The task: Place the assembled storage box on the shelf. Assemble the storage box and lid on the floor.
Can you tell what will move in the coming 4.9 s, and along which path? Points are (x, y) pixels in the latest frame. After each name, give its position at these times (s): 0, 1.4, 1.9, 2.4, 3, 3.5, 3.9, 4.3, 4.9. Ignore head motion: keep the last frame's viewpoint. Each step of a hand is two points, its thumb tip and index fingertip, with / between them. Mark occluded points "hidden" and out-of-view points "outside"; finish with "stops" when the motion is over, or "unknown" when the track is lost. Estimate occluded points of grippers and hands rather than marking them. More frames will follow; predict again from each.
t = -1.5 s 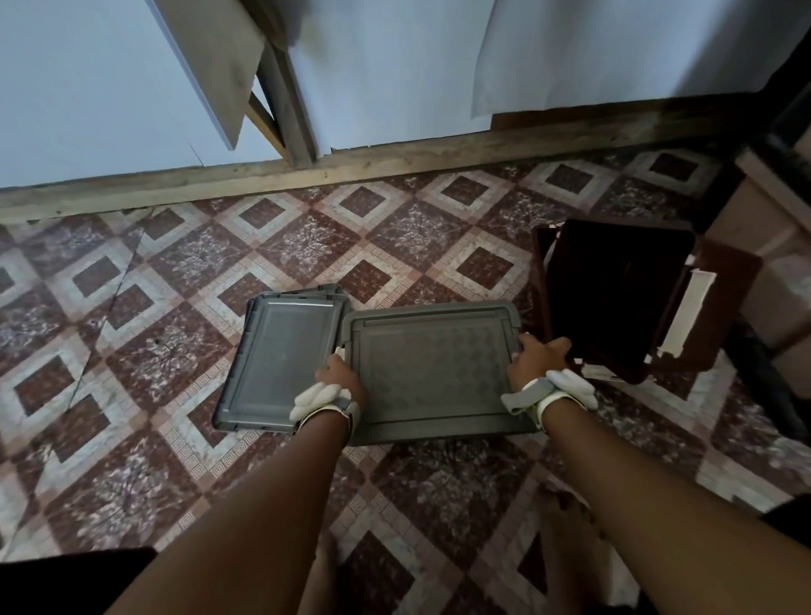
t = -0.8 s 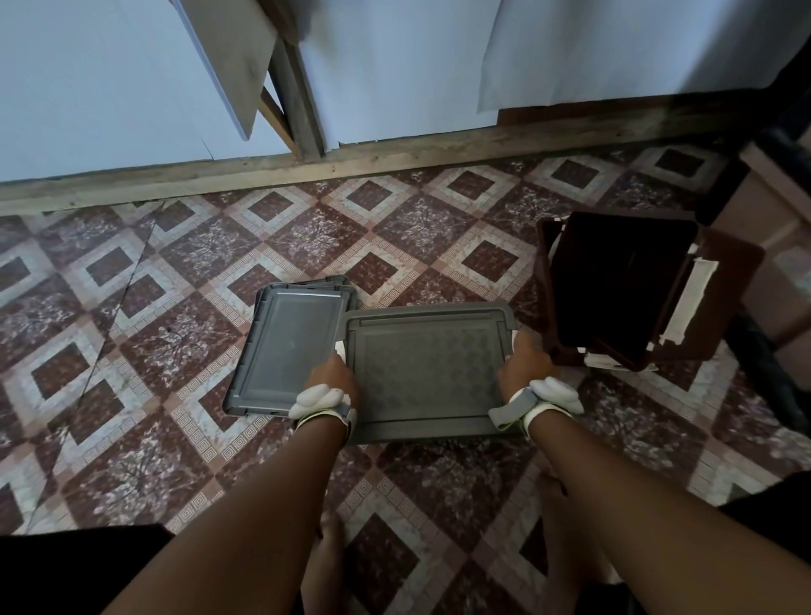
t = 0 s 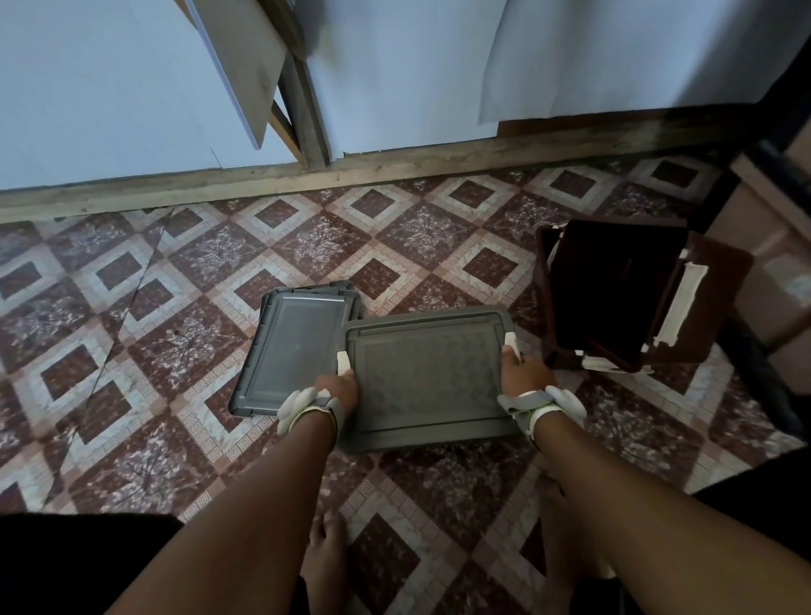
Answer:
maroon storage box with gray lid: (428, 378) hidden hidden outside outside outside stops
maroon storage box with white latches: (640, 294) (640, 294) (640, 294) (640, 294) (640, 294) (640, 294) (644, 284) (656, 274) (610, 143)

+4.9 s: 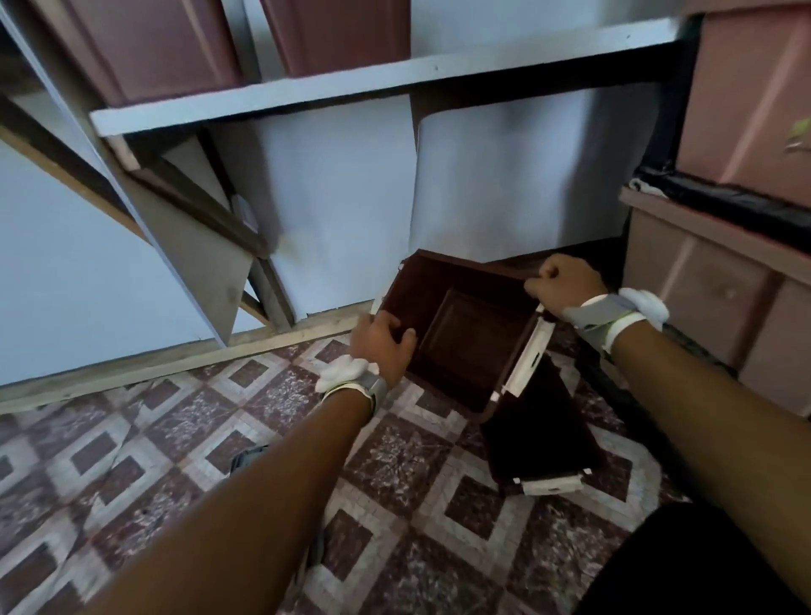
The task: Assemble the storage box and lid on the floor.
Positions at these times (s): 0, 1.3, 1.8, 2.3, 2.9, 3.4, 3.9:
maroon storage box with white latches: (463, 330) (381, 516) (388, 519) stops
gray plastic lid: (251, 459) (251, 459) (251, 459) (251, 459) (218, 500) (202, 508) (208, 421)
left hand: (412, 330)/(398, 329) (310, 521)/(299, 528) (336, 511)/(314, 532) (210, 414)/(205, 429) (212, 540)/(198, 540) (209, 536)/(175, 566) (224, 410)/(201, 408)
right hand: (530, 284)/(548, 284) (447, 485)/(471, 474) (442, 496)/(468, 477) (300, 460)/(303, 461) (254, 507)/(289, 495) (253, 497)/(297, 481) (335, 370)/(326, 405)

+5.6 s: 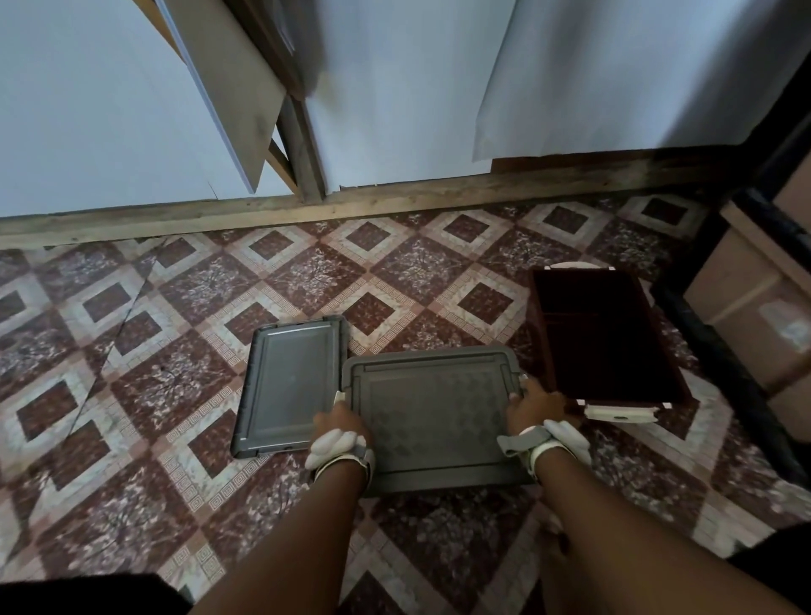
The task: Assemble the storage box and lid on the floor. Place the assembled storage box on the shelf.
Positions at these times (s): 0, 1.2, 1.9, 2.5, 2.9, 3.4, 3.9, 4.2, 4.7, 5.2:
maroon storage box with white latches: (444, 489) (442, 493) (445, 350) hidden hidden hidden hidden hidden hidden hidden
gray plastic lid: (437, 418) (436, 420) (433, 251) hidden hidden hidden hidden hidden hidden hidden
left hand: (341, 410)/(345, 425) (349, 410)/(329, 412) (303, 192)/(293, 244) unknown
right hand: (518, 395)/(522, 382) (515, 391)/(527, 400) (553, 211)/(552, 239) unknown

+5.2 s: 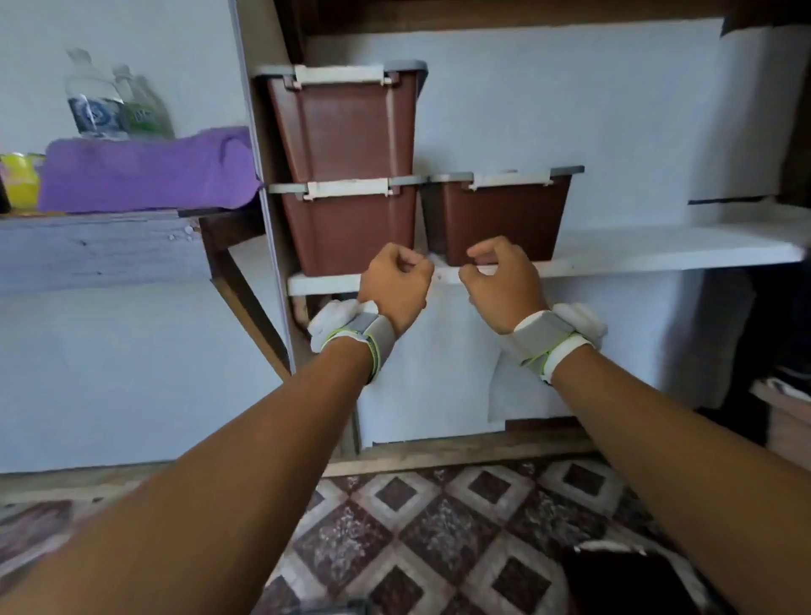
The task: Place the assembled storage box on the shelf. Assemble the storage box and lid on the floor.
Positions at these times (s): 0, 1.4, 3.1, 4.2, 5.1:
maroon storage box with white latches: (630, 580) outside outside outside outside
gray plastic lid: (332, 607) (332, 607) (332, 607) outside outside
left hand: (424, 265)/(423, 269) outside outside outside outside
right hand: (462, 265)/(464, 253) outside outside unknown

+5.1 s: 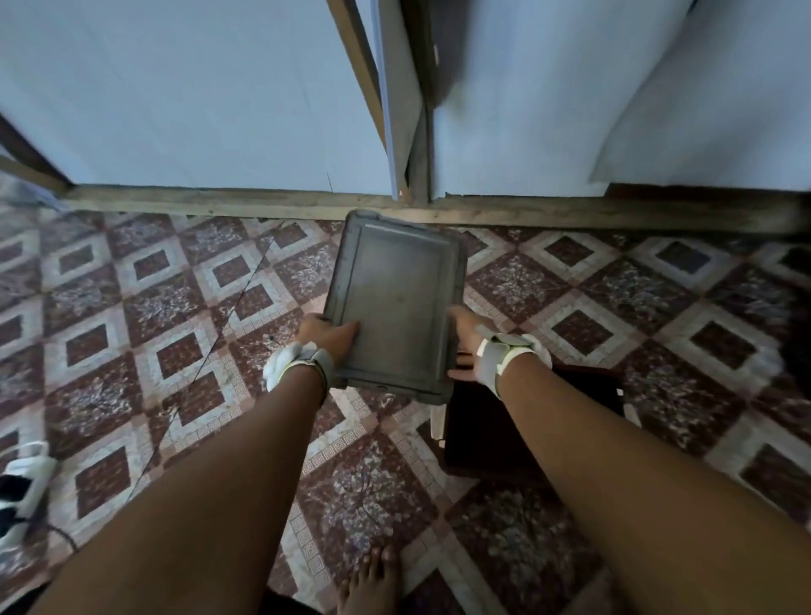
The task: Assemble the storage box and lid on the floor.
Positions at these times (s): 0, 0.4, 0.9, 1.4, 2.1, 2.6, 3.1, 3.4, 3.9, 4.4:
maroon storage box with white latches: (526, 425) (526, 425) (526, 425) (526, 425) (526, 425) (529, 489) (529, 493) (530, 492) (528, 495) (546, 466)
gray plastic lid: (395, 304) (452, 305) (637, 320) (554, 376) (530, 445) (527, 420) (528, 423) (527, 422) (527, 423) (542, 385)
left hand: (361, 321)/(332, 328) (427, 310)/(414, 316) (561, 361)/(578, 339) (523, 441)/(464, 354) (450, 428)/(438, 419) (450, 396)/(444, 398) (445, 400)/(427, 395) (454, 403)/(442, 395) (455, 393)/(439, 394) (466, 354)/(453, 386)
right hand: (442, 306)/(443, 329) (622, 288)/(580, 323) (749, 296)/(675, 324) (660, 399)/(637, 401) (639, 453)/(645, 451) (621, 425)/(633, 411) (624, 427)/(637, 435) (624, 415)/(639, 429) (628, 410)/(628, 436) (652, 400)/(655, 388)

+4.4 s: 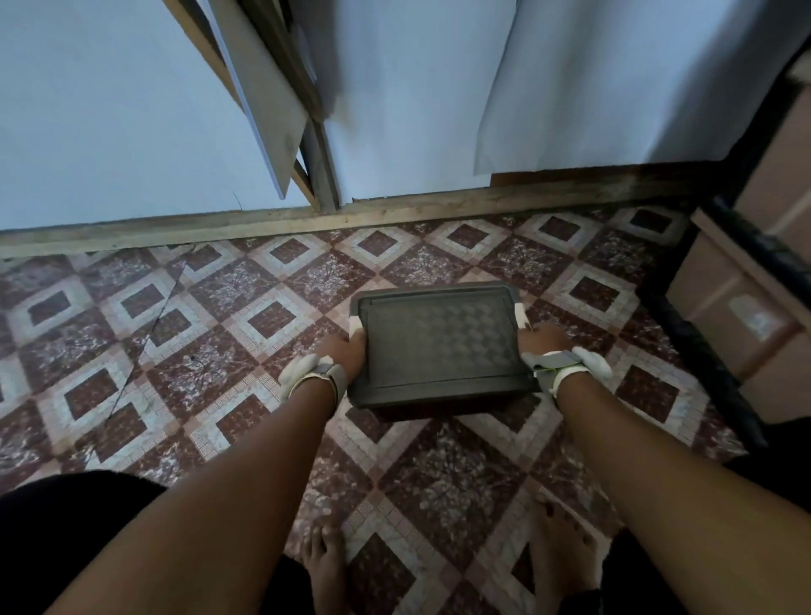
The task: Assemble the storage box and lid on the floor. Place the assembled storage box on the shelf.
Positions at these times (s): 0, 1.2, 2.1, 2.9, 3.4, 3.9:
maroon storage box with white latches: (444, 406) hidden hidden outside outside outside
gray plastic lid: (438, 342) hidden hidden hidden outside outside

